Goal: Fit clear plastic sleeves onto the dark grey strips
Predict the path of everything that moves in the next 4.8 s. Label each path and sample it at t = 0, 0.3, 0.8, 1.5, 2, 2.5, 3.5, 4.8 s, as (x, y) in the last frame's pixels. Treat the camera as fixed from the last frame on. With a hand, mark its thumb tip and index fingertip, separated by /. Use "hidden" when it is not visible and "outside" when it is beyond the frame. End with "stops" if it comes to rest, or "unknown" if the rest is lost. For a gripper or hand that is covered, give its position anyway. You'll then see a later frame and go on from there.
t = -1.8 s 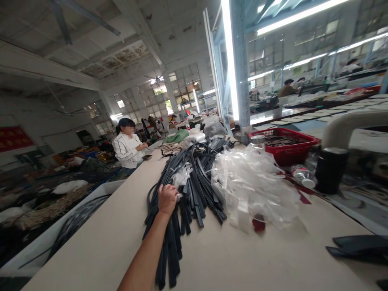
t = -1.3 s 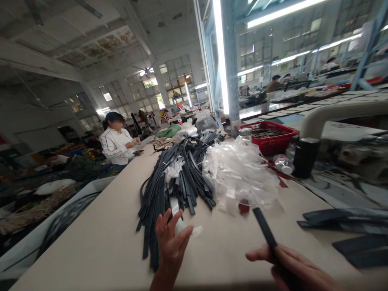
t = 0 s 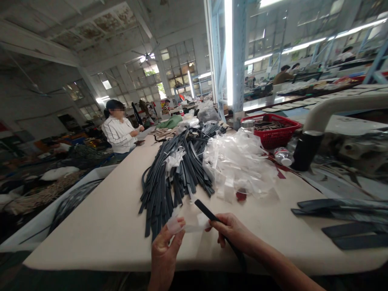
dark grey strip: (226, 234) (227, 229) (223, 244) (223, 247) (227, 229) (230, 226) (230, 222) (191, 250)
clear plastic sleeve: (187, 228) (187, 240) (177, 242) (198, 268) (206, 243) (215, 279) (60, 243) (155, 247)
left hand: (183, 231)/(183, 223) (189, 249)/(189, 244) (185, 241)/(192, 233) (193, 247)/(204, 243) (202, 246)/(206, 237) (217, 271)/(215, 251) outside (162, 240)/(161, 239)
right hand: (207, 221)/(207, 231) (207, 209)/(209, 218) (214, 226)/(206, 235) (214, 233)/(203, 240) (203, 206)/(199, 212) (204, 194)/(200, 195) (219, 204)/(215, 224) (196, 255)/(200, 272)

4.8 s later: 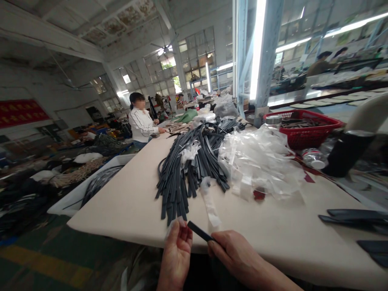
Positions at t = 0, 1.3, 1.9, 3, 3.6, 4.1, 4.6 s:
dark grey strip: (206, 237) (208, 234) (204, 241) (195, 233) (179, 240) (195, 247) (208, 251)
clear plastic sleeve: (172, 229) (176, 229) (174, 230) (147, 239) (130, 241) (169, 247) (195, 250)
left hand: (178, 224)/(177, 222) (183, 226)/(182, 226) (184, 225)/(182, 224) (175, 238)/(174, 234) (190, 241)/(187, 236) (184, 246)/(181, 244) (180, 251)/(179, 250)
right hand: (211, 243)/(214, 258) (211, 241)/(212, 259) (211, 247)/(213, 262) (214, 231)/(204, 217) (207, 238)/(197, 227) (210, 249)/(198, 235) (222, 253)/(217, 254)

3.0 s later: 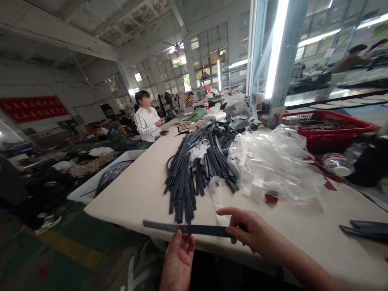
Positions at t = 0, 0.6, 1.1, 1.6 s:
dark grey strip: (203, 230) (187, 235) (203, 243) (216, 248)
clear plastic sleeve: (156, 231) (141, 230) (177, 241) (203, 246)
left hand: (183, 233)/(182, 229) (197, 237)/(195, 232) (192, 242)/(188, 239) (187, 246)/(187, 245)
right hand: (223, 230)/(213, 215) (215, 235)/(205, 224) (219, 247)/(206, 232) (232, 252)/(227, 252)

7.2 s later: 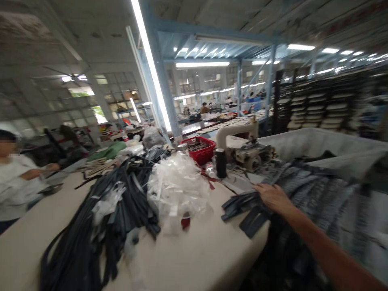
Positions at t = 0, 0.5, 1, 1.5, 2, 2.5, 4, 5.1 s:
dark grey strip: (258, 198) (229, 205) (229, 205) (229, 205) (229, 205) (229, 205) hidden hidden
clear plastic sleeve: (135, 263) (135, 263) outside (154, 277) outside outside hidden outside
dark grey strip: hidden hidden hidden hidden hidden hidden outside (125, 286)
right hand: (250, 188)/(251, 186) (171, 277)/(155, 263) outside (154, 234)/(159, 239) (135, 285)/outside (132, 281)/(140, 289) outside outside

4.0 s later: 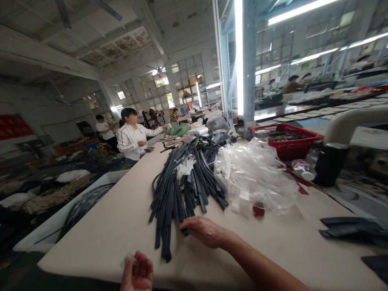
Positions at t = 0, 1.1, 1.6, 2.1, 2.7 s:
clear plastic sleeve: hidden (171, 267) (161, 270) (139, 278) outside
dark grey strip: (184, 222) (211, 227) (207, 236) (197, 252) (185, 289)
right hand: (189, 231)/(180, 231) (196, 264)/(185, 248) (192, 284)/(178, 252) outside outside/(172, 264)

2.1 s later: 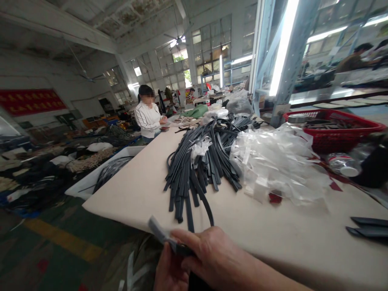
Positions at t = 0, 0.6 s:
clear plastic sleeve: (158, 230) (143, 238)
dark grey strip: (210, 220) (196, 245)
left hand: (170, 243)/(173, 239) (164, 242)/(163, 236)
right hand: (189, 262)/(175, 244) (201, 247)/(187, 224)

